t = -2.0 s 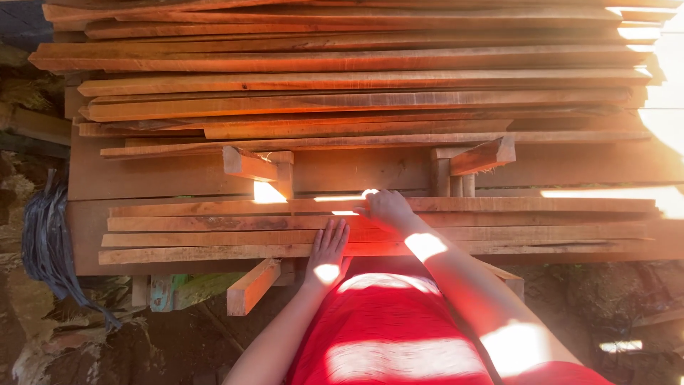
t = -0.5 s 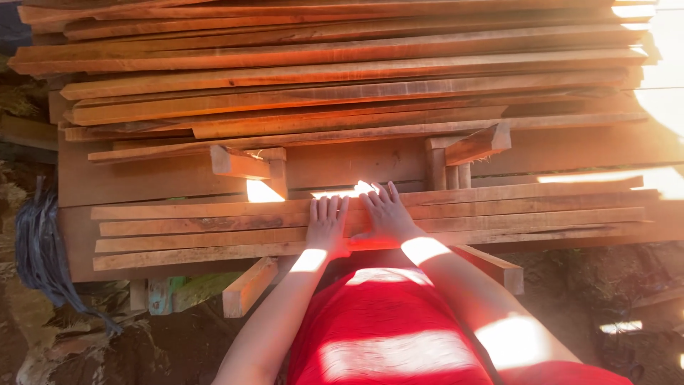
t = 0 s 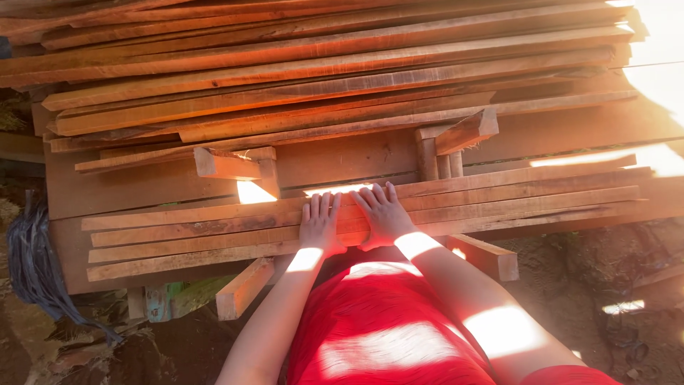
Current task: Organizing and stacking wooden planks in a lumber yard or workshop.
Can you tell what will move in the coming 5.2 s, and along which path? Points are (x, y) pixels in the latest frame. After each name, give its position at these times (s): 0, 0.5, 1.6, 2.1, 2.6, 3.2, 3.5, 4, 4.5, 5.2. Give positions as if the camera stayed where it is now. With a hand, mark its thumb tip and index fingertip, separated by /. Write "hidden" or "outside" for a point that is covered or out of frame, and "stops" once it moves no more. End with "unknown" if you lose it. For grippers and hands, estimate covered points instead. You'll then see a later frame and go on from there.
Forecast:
long light-brown wooden plank: hidden hidden hidden hidden hidden outside outside outside outside (333, 49)
orange-brown wooden stake: hidden hidden outside outside outside (330, 26) (330, 26) (330, 26) (330, 26) hidden
left hand: (342, 251)/(337, 194) (347, 251)/(336, 190) (333, 110)/(324, 102) outside (262, 6)/outside outside outside outside outside (257, 35)/(248, 21)
right hand: (363, 249)/(356, 190) (362, 249)/(356, 191) (359, 89)/(367, 80) outside outside outside outside outside outside (408, 22)/(416, 7)

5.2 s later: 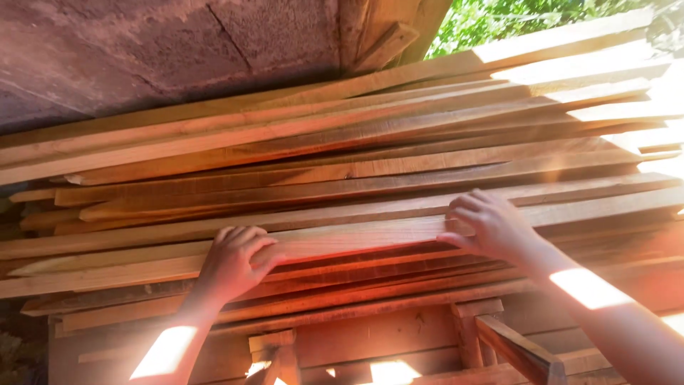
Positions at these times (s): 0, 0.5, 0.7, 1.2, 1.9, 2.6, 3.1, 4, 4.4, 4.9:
long pale wooden plank: (347, 87) (347, 87) (347, 87) (347, 87) (347, 87) (347, 87) (347, 87) (367, 151) (391, 275) outside
long light-brown wooden plank: (358, 237) (337, 307) stops
bunch of thin pale wooden planks: (342, 113) (342, 113) (337, 106) (339, 115) (363, 233) (361, 250) (345, 277) stops
left hand: (279, 258)/(270, 243) (274, 130)/(242, 89) (275, 128)/(244, 87) (271, 150)/(250, 113) (315, 269)/(295, 221) (300, 272)/(282, 243) (261, 120)/(239, 95) (297, 185)/(271, 142) (301, 297)/(287, 280) outside
right hand: (441, 238)/(450, 222) (405, 105)/(421, 42) (404, 101)/(415, 48) (412, 118)/(423, 73) (460, 248)/(462, 201) (453, 252)/(456, 220) (419, 96)/(431, 59) (476, 150)/(492, 114) (500, 301)/(518, 249) outside

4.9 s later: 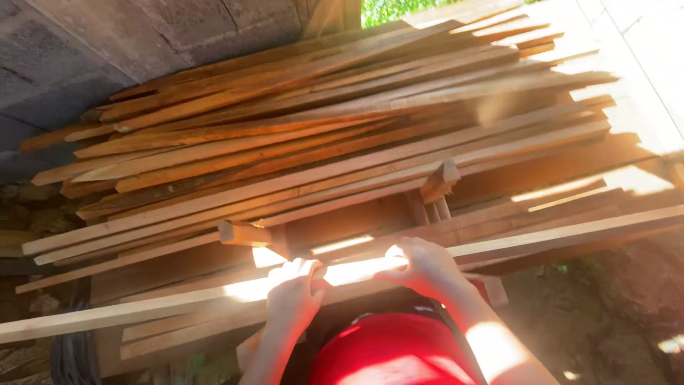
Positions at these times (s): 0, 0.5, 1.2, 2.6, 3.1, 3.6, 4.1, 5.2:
long pale wooden plank: (358, 272) (359, 292) (362, 287) (357, 287) (358, 289) (362, 288) (364, 288) (359, 284)
left hand: (323, 285)/(320, 275) (331, 313)/(320, 295) (337, 303)/(327, 286) (344, 302)/(340, 285) (341, 300)/(339, 285) (342, 302)/(339, 284) (343, 305)/(340, 284) (348, 296)/(338, 283)
right hand: (377, 275)/(391, 259) (377, 305)/(393, 280) (387, 293)/(380, 273) (369, 298)/(375, 276) (374, 298)/(375, 278) (378, 295)/(381, 275) (386, 289)/(389, 269) (375, 290)/(376, 278)

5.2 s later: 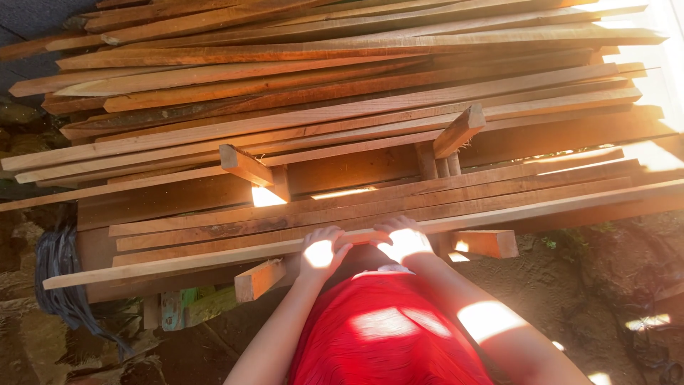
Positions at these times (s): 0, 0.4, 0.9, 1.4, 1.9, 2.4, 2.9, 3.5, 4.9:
long light-brown wooden plank: (318, 153) (318, 153) (318, 153) (318, 153) (337, 156) (340, 152) (347, 116) (351, 217) (357, 218)
left hand: (350, 247)/(341, 234) (349, 253)/(344, 233) (350, 254)/(345, 237) (354, 243)/(346, 236) (331, 170)/(318, 152) (310, 157)/(305, 144) (303, 123)/(304, 104) (350, 222)/(352, 207) (353, 229)/(343, 211)
right hand: (378, 244)/(379, 233) (382, 248)/(371, 229) (377, 250)/(374, 233) (350, 201)/(371, 194) (369, 159)/(375, 139) (380, 143)/(383, 134) (384, 111)/(395, 84) (369, 223)/(377, 205) (376, 225)/(383, 205)

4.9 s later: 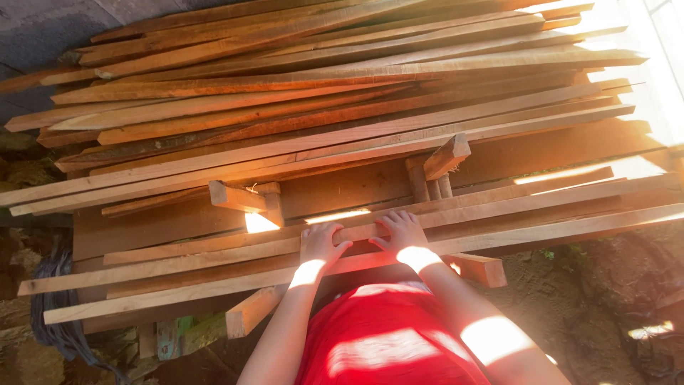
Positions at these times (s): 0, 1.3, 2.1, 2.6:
long light-brown wooden plank: (355, 233) (360, 244) stops
left hand: (351, 246)/(340, 228) (358, 261)/(353, 242) (360, 263)/(346, 230) (353, 266)/(337, 232)
right hand: (373, 242)/(380, 222) (377, 237)/(382, 233) stops

